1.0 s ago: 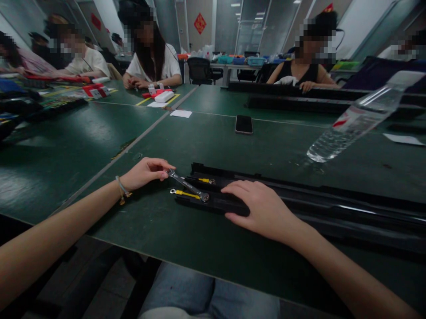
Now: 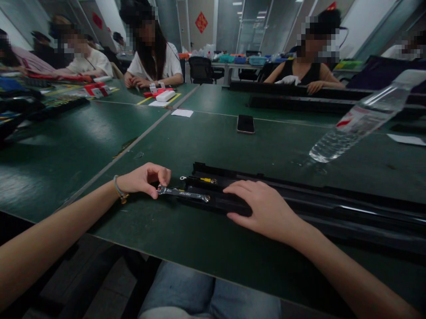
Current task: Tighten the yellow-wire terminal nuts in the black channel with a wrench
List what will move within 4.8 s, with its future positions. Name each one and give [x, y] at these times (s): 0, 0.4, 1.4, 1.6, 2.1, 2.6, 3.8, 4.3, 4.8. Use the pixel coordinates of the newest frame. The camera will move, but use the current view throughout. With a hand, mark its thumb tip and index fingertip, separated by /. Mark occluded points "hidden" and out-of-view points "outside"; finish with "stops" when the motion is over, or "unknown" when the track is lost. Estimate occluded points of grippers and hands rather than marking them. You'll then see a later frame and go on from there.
silver ring wrench: [184, 194] [185, 194] [189, 186] [189, 186] [187, 189] [184, 196] [190, 186] [187, 189] [183, 195]
left hand: [158, 198]/[163, 188] [159, 195]/[163, 186] [170, 176]/[175, 171] [170, 178]/[173, 174] [164, 186]/[167, 180] [158, 201]/[161, 190] [170, 177]/[175, 173] [166, 184]/[169, 179] [157, 202]/[161, 191]

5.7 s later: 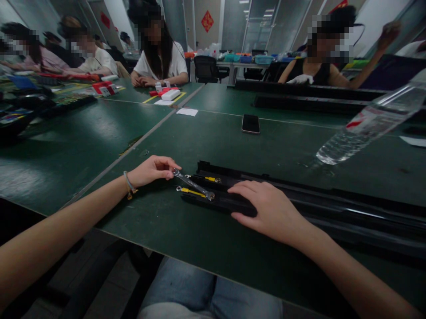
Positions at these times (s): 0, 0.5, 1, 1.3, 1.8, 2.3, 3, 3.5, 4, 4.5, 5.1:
silver ring wrench: [194, 184] [193, 185] [190, 189] [189, 190] [190, 189] [190, 187] [190, 187] [188, 191] [188, 194] [190, 188] [194, 184]
left hand: [174, 177]/[178, 172] [174, 179]/[177, 174] [168, 187]/[171, 180] [166, 191]/[171, 183] [167, 188]/[172, 181] [170, 184]/[174, 178] [171, 183]/[174, 177] [164, 193]/[170, 184] [162, 199]/[167, 188] [168, 187]/[173, 180] [175, 175]/[181, 171]

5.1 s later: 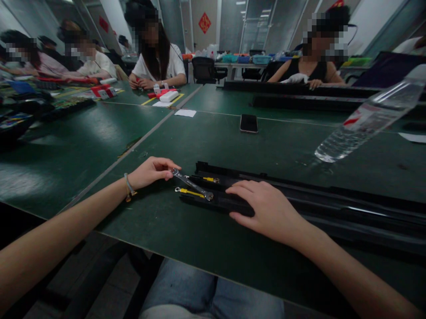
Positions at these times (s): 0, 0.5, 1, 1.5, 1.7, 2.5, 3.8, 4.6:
left hand: [174, 176]/[179, 172] [173, 178]/[176, 174] [169, 185]/[173, 178] [167, 187]/[171, 180] [167, 186]/[171, 179] [172, 181]/[173, 176] stops

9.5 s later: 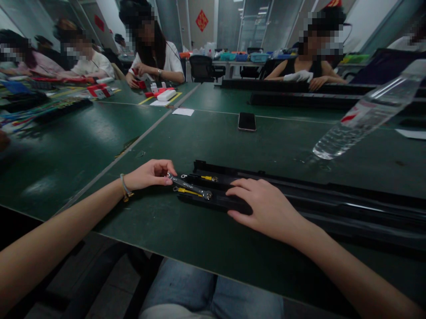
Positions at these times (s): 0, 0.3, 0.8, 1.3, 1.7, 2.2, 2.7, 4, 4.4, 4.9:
left hand: [172, 183]/[173, 177] [174, 185]/[174, 179] [173, 183]/[175, 177] [173, 176]/[178, 172] [173, 173]/[179, 170] [173, 173]/[180, 171] [171, 176]/[178, 172] [159, 192]/[166, 185] [158, 196]/[165, 187] [160, 192]/[166, 186]

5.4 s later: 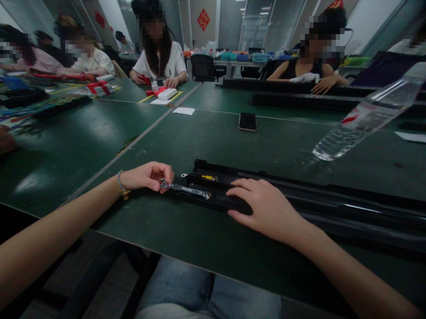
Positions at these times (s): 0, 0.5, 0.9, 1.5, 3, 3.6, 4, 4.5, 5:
left hand: [161, 190]/[166, 185] [160, 191]/[167, 185] [160, 192]/[168, 186] [161, 194]/[168, 188] [161, 190]/[168, 183] [163, 177]/[171, 179] [164, 179]/[170, 180] [163, 182]/[171, 181] [163, 183]/[170, 184]

